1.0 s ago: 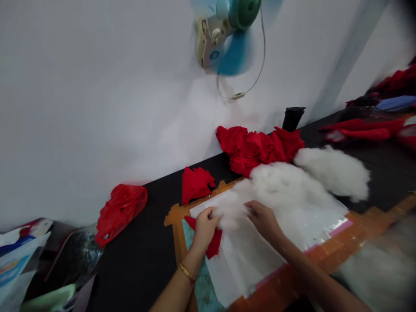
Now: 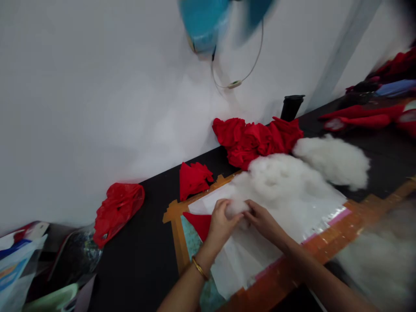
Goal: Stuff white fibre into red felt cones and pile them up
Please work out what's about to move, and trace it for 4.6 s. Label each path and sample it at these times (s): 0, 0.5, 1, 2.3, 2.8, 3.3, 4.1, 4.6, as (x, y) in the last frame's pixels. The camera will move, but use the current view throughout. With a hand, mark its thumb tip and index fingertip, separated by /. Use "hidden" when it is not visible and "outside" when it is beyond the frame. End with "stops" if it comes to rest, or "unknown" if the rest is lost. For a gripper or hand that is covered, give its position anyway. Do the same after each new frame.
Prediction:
tuft of white fibre: (237, 209) (234, 212) (232, 211) (233, 216) (235, 218) (230, 210) (235, 227) (249, 227)
left hand: (237, 214)/(233, 203) (221, 210)/(220, 214) (220, 213)/(220, 212) (226, 222)/(231, 215) (232, 223)/(236, 217) unknown
right hand: (243, 210)/(244, 212) (250, 208)/(256, 213) (249, 209)/(243, 204) (241, 212)/(249, 220) (237, 215)/(233, 211) (245, 215)/(244, 200) (239, 223)/(227, 218) (244, 213)/(243, 219)

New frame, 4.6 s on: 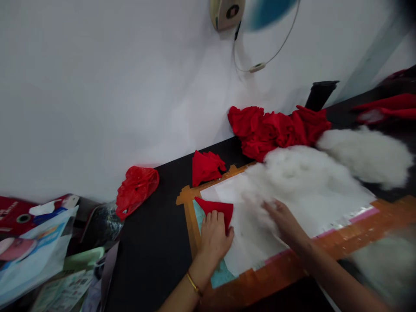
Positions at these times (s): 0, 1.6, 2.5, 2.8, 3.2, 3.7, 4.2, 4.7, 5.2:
red felt cone: (218, 211) (222, 207) (207, 209) (218, 209) (226, 214) (227, 217) (220, 210) (221, 213) (220, 215)
tuft of white fibre: (263, 213) (236, 219) (223, 215) (227, 215) (228, 216) (229, 217) (231, 218) hidden hidden
left hand: (228, 226)/(225, 219) (217, 197)/(210, 192) (205, 200)/(214, 198) (212, 202)/(222, 205) (232, 216)/(228, 209) (228, 205)/(218, 199) (211, 199)/(213, 198) (216, 205)/(214, 203) (228, 212)/(218, 204)
right hand: (259, 200)/(256, 206) (225, 217)/(218, 209) (235, 228)/(232, 207) (231, 236)/(222, 216) (234, 233)/(224, 231) (224, 223)/(212, 212) (232, 232)/(220, 228) (229, 232)/(218, 233) (225, 236)/(224, 241)

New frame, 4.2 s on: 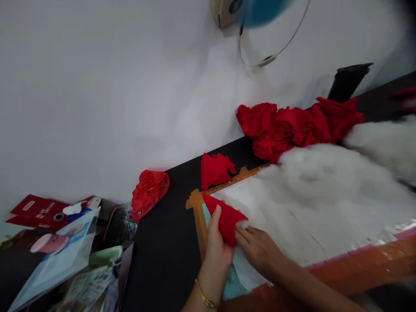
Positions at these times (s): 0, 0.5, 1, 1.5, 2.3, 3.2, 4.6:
red felt cone: (228, 219) (230, 223) (229, 224) (225, 221) (225, 218) (212, 216) (219, 212)
tuft of white fibre: (242, 225) hidden hidden hidden (242, 226) (220, 214) (228, 213)
left hand: (220, 205)/(222, 204) (225, 212)/(223, 209) (238, 221)/(228, 210) (224, 210)/(218, 205) (221, 208)/(221, 206) (209, 207)/(210, 204) (210, 211)/(223, 205)
right hand: (244, 241)/(230, 236) (241, 241)/(229, 241) (237, 244)/(235, 249) (233, 231)/(224, 231) (236, 234)/(228, 233) (263, 208)/(254, 193) (243, 224)/(233, 218)

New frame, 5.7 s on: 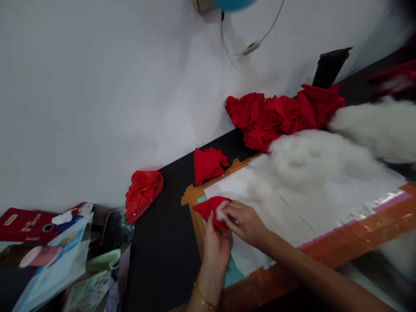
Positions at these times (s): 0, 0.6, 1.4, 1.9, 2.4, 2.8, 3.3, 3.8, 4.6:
red felt cone: hidden (215, 208) (221, 211) (220, 209) (225, 212) (222, 209) (225, 212) (223, 216) (226, 210)
right hand: (227, 215)/(223, 218) (233, 214)/(231, 215) (236, 209)/(231, 208) (239, 210)/(235, 212) (235, 218)/(228, 201) (239, 215)/(231, 198) (246, 219)/(239, 217) (242, 221)/(239, 215) (248, 235)/(234, 227)

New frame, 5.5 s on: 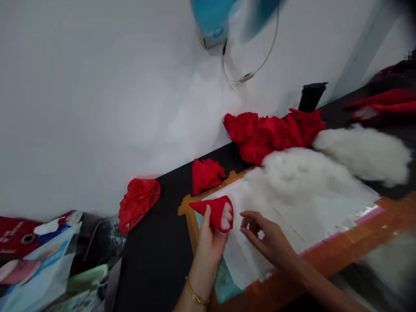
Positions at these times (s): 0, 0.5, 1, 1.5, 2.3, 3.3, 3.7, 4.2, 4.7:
red felt cone: (215, 211) (213, 216) (289, 177) (406, 117) hidden hidden hidden hidden hidden
red felt cone: hidden hidden hidden hidden (200, 175) (235, 240) (235, 240) (235, 240) (233, 229)
tuft of white fibre: hidden hidden hidden hidden hidden (247, 205) (244, 200) (238, 218) (247, 263)
left hand: (211, 203)/(217, 201) (223, 217)/(220, 214) unknown
right hand: (245, 225)/(242, 214) (244, 229)/(243, 232) (251, 221)/(247, 196) outside (239, 228)/(231, 229) (253, 208)/(248, 205) (265, 199)/(259, 197) (241, 217)/(233, 208) (255, 256)/(249, 255)

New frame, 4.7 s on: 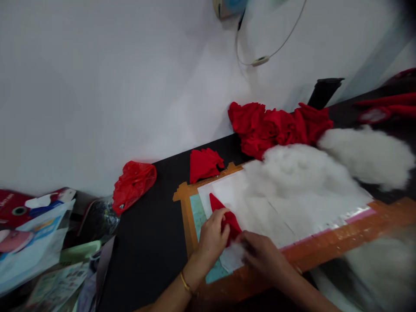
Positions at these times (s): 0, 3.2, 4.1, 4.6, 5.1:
red felt cone: (226, 219) (234, 232) (235, 233) (238, 240) (228, 225)
left hand: (227, 226)/(231, 211) (220, 199)/(217, 199) (223, 202)/(219, 201) (223, 210)/(226, 208) (218, 200)/(212, 196)

